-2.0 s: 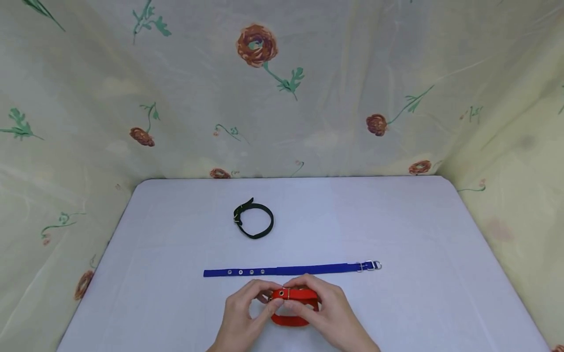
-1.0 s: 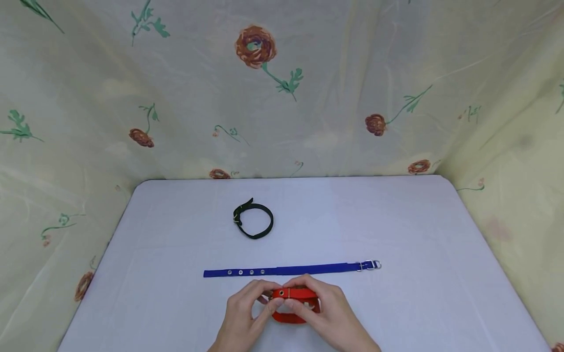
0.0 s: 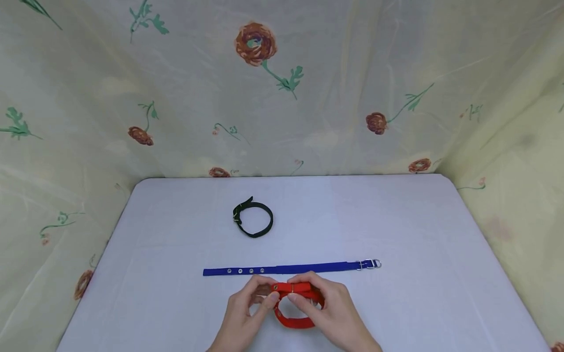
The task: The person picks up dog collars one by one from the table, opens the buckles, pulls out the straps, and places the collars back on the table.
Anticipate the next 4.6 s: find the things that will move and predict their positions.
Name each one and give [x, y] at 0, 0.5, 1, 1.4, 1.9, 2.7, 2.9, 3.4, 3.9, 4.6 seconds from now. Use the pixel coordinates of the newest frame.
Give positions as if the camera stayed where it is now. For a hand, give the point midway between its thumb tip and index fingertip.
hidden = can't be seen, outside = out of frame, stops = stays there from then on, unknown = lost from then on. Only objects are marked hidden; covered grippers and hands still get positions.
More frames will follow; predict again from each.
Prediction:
red dog collar: [296, 302] [294, 301] [294, 302] [293, 302] [290, 301] [298, 296] [295, 300] [284, 304] stops
left hand: [292, 279] [296, 284] [288, 276] [294, 280] [292, 283] [280, 275] [292, 284] [292, 289] [294, 296] [294, 296]
right hand: [298, 280] [293, 287] [297, 281] [293, 284] [291, 287] [304, 282] [305, 282] [294, 288] [290, 293] [289, 286]

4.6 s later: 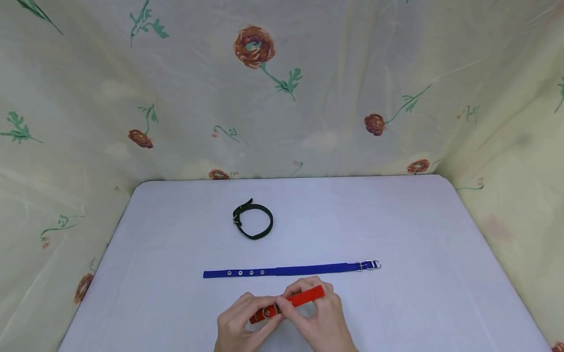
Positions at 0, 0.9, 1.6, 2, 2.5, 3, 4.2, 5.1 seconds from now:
red dog collar: [284, 306] [283, 306] [284, 312] [286, 312] [284, 315] [286, 312] [295, 300] [289, 305]
left hand: [294, 297] [293, 290] [293, 286] stops
right hand: [289, 287] [287, 288] [292, 291] [294, 293] [293, 299] [294, 299] [312, 278] [302, 280]

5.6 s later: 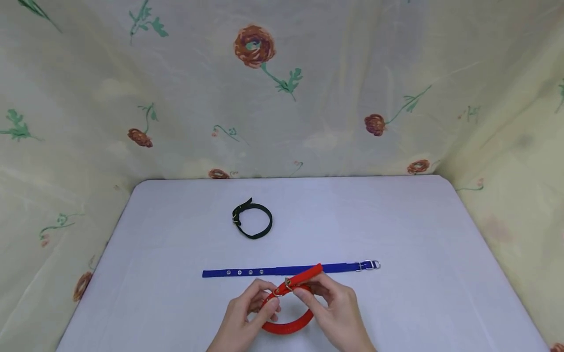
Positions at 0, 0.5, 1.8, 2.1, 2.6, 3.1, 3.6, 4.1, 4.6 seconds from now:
red dog collar: [288, 303] [281, 309] [282, 309] [286, 311] [281, 311] [288, 311] [284, 316] stops
right hand: [303, 278] [300, 284] [304, 281] [304, 285] [305, 284] [310, 282] [302, 291] [305, 286] [307, 285]

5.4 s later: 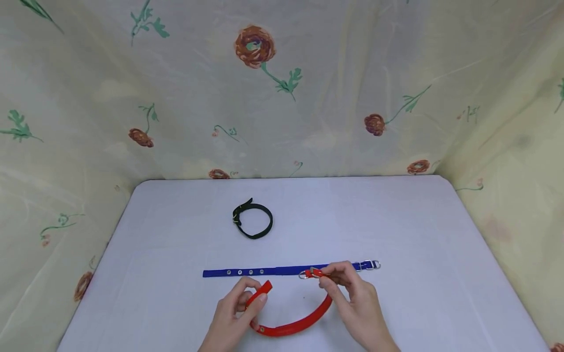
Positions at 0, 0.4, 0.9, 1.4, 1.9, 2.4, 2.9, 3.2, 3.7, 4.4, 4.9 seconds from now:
red dog collar: [295, 318] [296, 315] [294, 297] [290, 275] [288, 261] [282, 256] [285, 257] stops
left hand: [278, 282] [263, 270] [236, 258] [222, 255] [221, 251] [223, 246] [227, 250] [227, 251] [228, 252] [230, 243] [251, 219]
right hand: [330, 268] [350, 256] [369, 244] [382, 239] [376, 239] [365, 242] [365, 243] [364, 244] [366, 244] [365, 235] [326, 216]

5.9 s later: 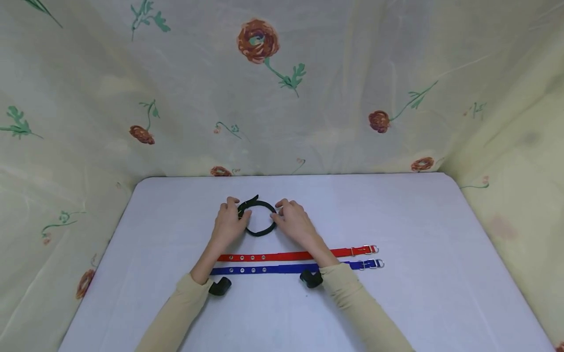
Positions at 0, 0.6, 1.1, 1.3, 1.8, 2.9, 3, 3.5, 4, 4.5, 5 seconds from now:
black dog collar: [257, 216] [260, 216] [266, 226] [269, 239] [276, 266] [287, 287] [287, 289] [291, 299] [293, 298] stops
left hand: [257, 204] [259, 202] [262, 210] [265, 224] [273, 251] [283, 270] [285, 271] [294, 282] [290, 280] [287, 276] [282, 272]
right hand: [285, 208] [286, 209] [290, 217] [292, 227] [300, 251] [301, 267] [299, 268] [291, 279] [289, 279] [292, 277] [294, 272]

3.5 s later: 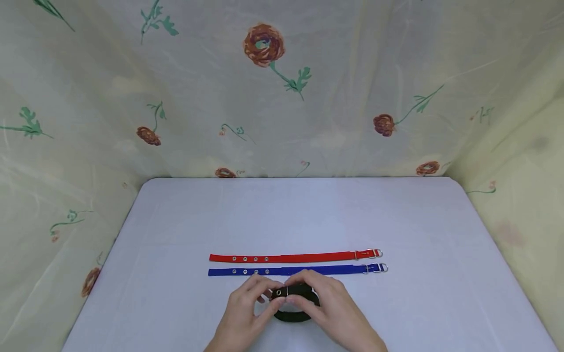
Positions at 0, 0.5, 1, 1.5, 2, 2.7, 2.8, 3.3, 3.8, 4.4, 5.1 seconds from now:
black dog collar: [293, 301] [295, 300] [296, 300] [298, 298] [292, 299] [295, 301] [299, 301] [297, 304] [298, 300] [294, 296] [284, 291]
left hand: [296, 284] [293, 282] [290, 278] [285, 274] [296, 283] [284, 278] [282, 277] [279, 273] [290, 281] [294, 280] [294, 287]
right hand: [294, 281] [292, 281] [295, 279] [297, 274] [293, 285] [297, 283] [298, 282] [299, 284] [303, 282] [305, 276] [293, 276]

